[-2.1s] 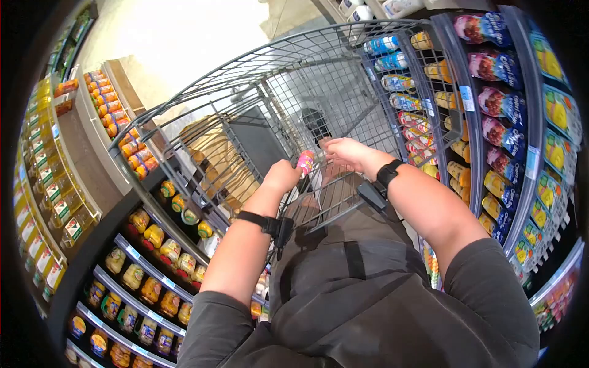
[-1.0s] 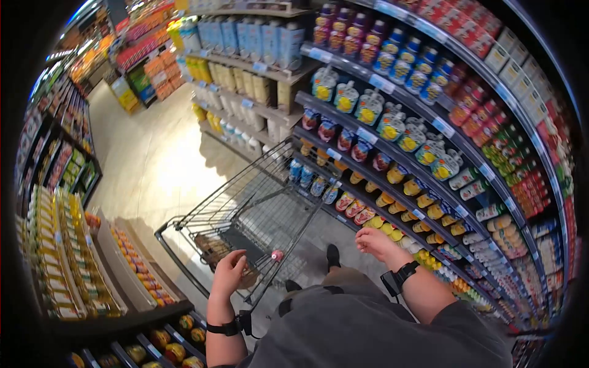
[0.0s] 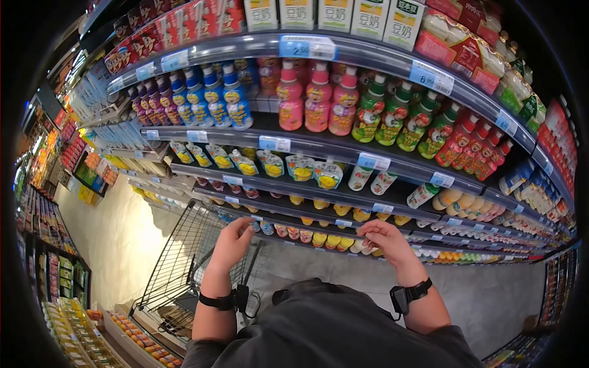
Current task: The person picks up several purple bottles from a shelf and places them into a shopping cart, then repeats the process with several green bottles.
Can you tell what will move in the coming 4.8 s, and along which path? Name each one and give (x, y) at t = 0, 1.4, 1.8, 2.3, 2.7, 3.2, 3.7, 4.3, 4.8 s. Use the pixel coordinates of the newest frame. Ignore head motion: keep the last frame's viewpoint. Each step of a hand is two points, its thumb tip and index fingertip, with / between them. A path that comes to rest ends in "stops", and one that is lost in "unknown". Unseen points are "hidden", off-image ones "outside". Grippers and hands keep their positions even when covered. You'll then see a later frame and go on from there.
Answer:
pink drink bottle with white cap: (290, 98) (289, 107) (285, 110) (298, 188) (283, 225) (198, 296) (154, 337) (160, 330) (188, 301)
left hand: (252, 229)/(251, 221) (287, 112)/(282, 93) (287, 125)/(281, 90) (306, 200)/(296, 168) (293, 237)/(272, 209) (175, 301)/(171, 294) (141, 348)/(136, 342) (146, 338)/(148, 337) (175, 300)/(175, 302)
right hand: (368, 235)/(363, 229) (300, 121)/(297, 84) (311, 138)/(299, 100) (319, 211)/(305, 180) (303, 255)/(287, 230) (230, 306)/(216, 290) (159, 323)/(162, 325) (157, 313)/(164, 320) (192, 293)/(194, 297)

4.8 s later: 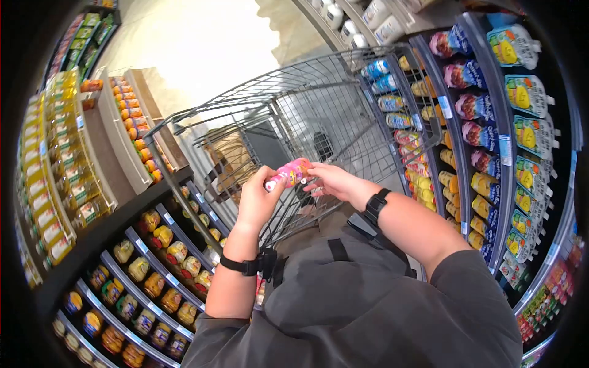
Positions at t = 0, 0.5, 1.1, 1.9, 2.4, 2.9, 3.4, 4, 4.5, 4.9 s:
pink drink bottle with white cap: (290, 174) (299, 158) (303, 159) (302, 159) (302, 162) (302, 162) (302, 162) hidden hidden hidden
left hand: (284, 179)/(277, 178) (300, 160)/(291, 161) (304, 165)/(295, 163) (303, 163)/(296, 162) (274, 173)/(270, 166) (207, 239)/(207, 229) (258, 262)/(258, 247) (436, 286)/(443, 273) (489, 290)/(494, 282) (505, 294)/(512, 286)
right hand: (308, 168)/(300, 168) (305, 163)/(302, 159) (303, 165)/(302, 164) (305, 166)/(302, 166) (337, 153)/(332, 149) (392, 219)/(385, 207) (417, 265)/(417, 260) (456, 300)/(455, 298) (473, 308)/(473, 307) (487, 309)/(488, 308)

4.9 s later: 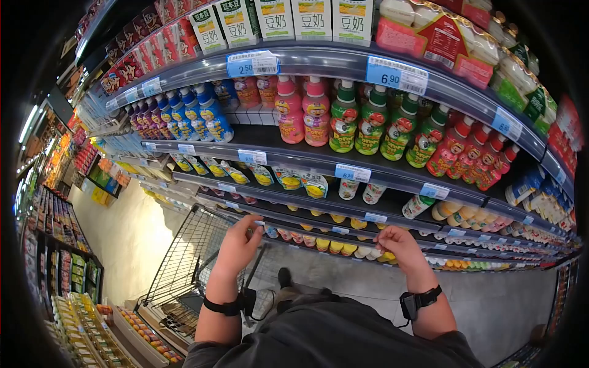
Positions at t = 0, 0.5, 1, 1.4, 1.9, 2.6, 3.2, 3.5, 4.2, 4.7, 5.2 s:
pink drink bottle with white cap: (289, 111) (289, 111) (287, 117) (284, 116) (283, 147) (297, 260) (188, 316) (157, 331) (153, 326) (165, 299) (200, 292)
left hand: (261, 231)/(260, 220) (254, 156)/(255, 141) (287, 122)/(278, 108) (288, 125)/(280, 105) (284, 159)/(279, 128) (306, 279)/(286, 238) (173, 320)/(169, 313) (144, 335)/(140, 330) (141, 332)/(143, 331) (152, 301)/(153, 304) (195, 292)/(192, 295)
right hand: (380, 241)/(379, 239) (336, 195)/(323, 176) (296, 137)/(297, 97) (293, 141)/(292, 103) (312, 195)/(295, 147) (305, 293)/(294, 259) (215, 330)/(205, 312) (175, 335)/(173, 325) (157, 312)/(163, 317) (172, 288)/(177, 297) (202, 290)/(207, 291)

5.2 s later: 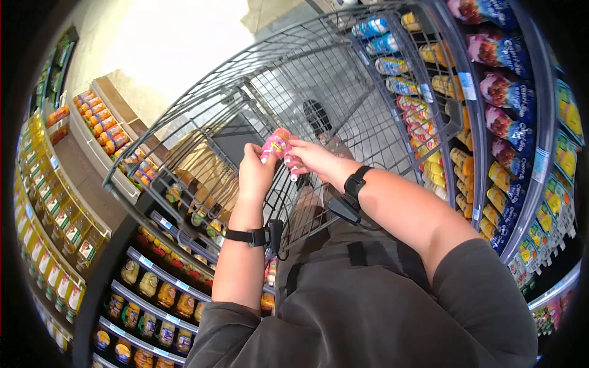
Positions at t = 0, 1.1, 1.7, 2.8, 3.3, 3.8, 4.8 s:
left hand: (273, 152)/(259, 151) (283, 144)/(273, 142) (281, 144)/(272, 142) (246, 202)/(240, 192) (173, 305)/(168, 300) (185, 325)/(184, 318) (477, 325)/(484, 321)
right hand: (288, 151)/(286, 144) (287, 144)/(283, 139) (287, 146)/(283, 142) (316, 154)/(309, 147) (332, 243)/(322, 227) (403, 296)/(399, 285) (464, 311)/(466, 308)

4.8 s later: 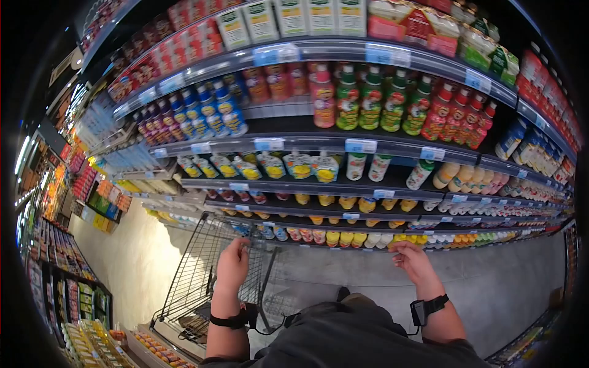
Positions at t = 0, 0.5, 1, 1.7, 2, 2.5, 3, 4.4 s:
pink drink bottle with white cap: (323, 97) (323, 97) (323, 97) (327, 103) (324, 102) (325, 113) (349, 218) (167, 359)
left hand: (245, 250)/(247, 243) (300, 209)/(299, 200) (301, 146)/(298, 131) (328, 100)/(318, 86) (328, 103)/(319, 85) (327, 129)/(326, 99) (356, 234)/(347, 200) (158, 367)/(151, 362)
right hand: (400, 249)/(394, 245) (413, 215)/(405, 209) (382, 175)/(372, 157) (339, 116)/(332, 83) (341, 117)/(328, 89) (364, 147)/(342, 117) (364, 248)/(349, 216) (179, 350)/(180, 346)

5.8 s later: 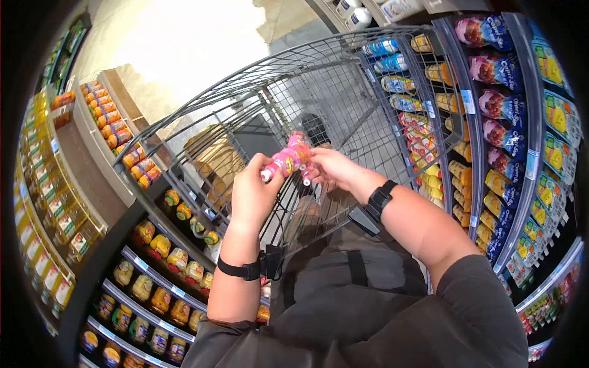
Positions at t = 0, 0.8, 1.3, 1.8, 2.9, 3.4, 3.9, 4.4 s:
pink drink bottle with white cap: (287, 161) (288, 131) (287, 130) (288, 131) (288, 131) (288, 131) hidden hidden
left hand: (281, 170)/(270, 167) (293, 136)/(282, 135) (291, 135)/(281, 133) (289, 138)/(278, 133) (186, 315)/(179, 304) (242, 337)/(235, 323) (387, 342)/(397, 331) (453, 326)/(461, 317)
right hand: (308, 158)/(300, 160) (297, 140)/(292, 132) (296, 136)/(293, 132) (312, 142)/(307, 138) (373, 226)/(365, 214) (421, 267)/(417, 254) (442, 301)/(442, 293) (447, 315)/(449, 310)

